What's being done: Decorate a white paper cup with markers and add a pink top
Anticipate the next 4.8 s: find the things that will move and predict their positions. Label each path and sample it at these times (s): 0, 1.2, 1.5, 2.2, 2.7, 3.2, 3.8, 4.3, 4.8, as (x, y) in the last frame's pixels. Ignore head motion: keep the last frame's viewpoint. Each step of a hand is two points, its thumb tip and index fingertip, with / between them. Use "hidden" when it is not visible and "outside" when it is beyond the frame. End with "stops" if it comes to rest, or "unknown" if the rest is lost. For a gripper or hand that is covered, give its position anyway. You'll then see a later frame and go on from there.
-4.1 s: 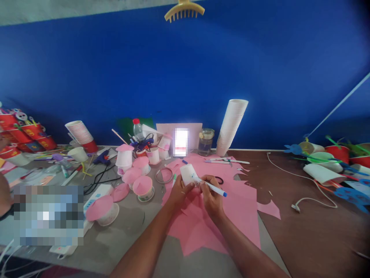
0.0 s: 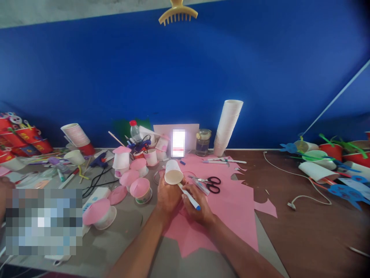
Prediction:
white paper cup: (173, 172) (165, 170) (158, 165) (168, 169) (174, 172) (184, 177) (187, 180) (185, 181) (186, 184)
white marker with dark blue end: (190, 197) (192, 200) (189, 178) (196, 177) stops
white marker with light blue end: hidden hidden hidden hidden (215, 161) (215, 161) (211, 164) (207, 166) (204, 177)
white marker with green cap: (172, 179) (172, 179) (172, 179) (174, 186) (174, 182) stops
light blue marker cap: hidden hidden hidden hidden hidden hidden (207, 165) (205, 162) (202, 171)
left hand: (167, 171)/(180, 176) (158, 170)/(168, 170) (155, 167)/(162, 166) unknown
right hand: (185, 195)/(182, 191) (186, 195)/(180, 191) (193, 187)/(193, 169) (176, 209)/(169, 208) (191, 186)/(186, 186) (210, 170)/(209, 166) (214, 166)/(210, 164) (207, 168)/(204, 169) (204, 179)/(206, 182)

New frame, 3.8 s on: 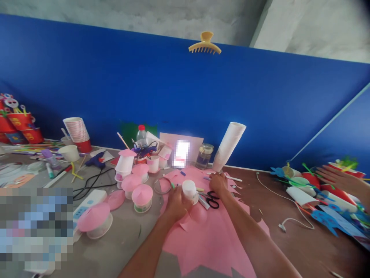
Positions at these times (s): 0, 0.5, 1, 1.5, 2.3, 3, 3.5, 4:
white marker with light blue end: (210, 178) (211, 180) (209, 190) (210, 191) (196, 209) (190, 199) (193, 203) (208, 190)
light blue marker cap: (206, 178) (209, 175) (207, 184) (208, 184) (188, 191) (184, 187) (164, 176) (172, 186)
left hand: (191, 201)/(187, 191) (191, 200)/(187, 188) (189, 202)/(183, 195) (185, 189)/(183, 181) (190, 195)/(193, 201) (188, 189)/(188, 194) (163, 172)/(166, 175) (174, 181)/(171, 179)
right hand: (213, 180)/(209, 178) (211, 182)/(208, 183) (209, 192)/(210, 196) (207, 191)/(204, 195) (197, 204)/(188, 212) (188, 196)/(186, 208) (195, 203)/(185, 213) (204, 197)/(203, 185)

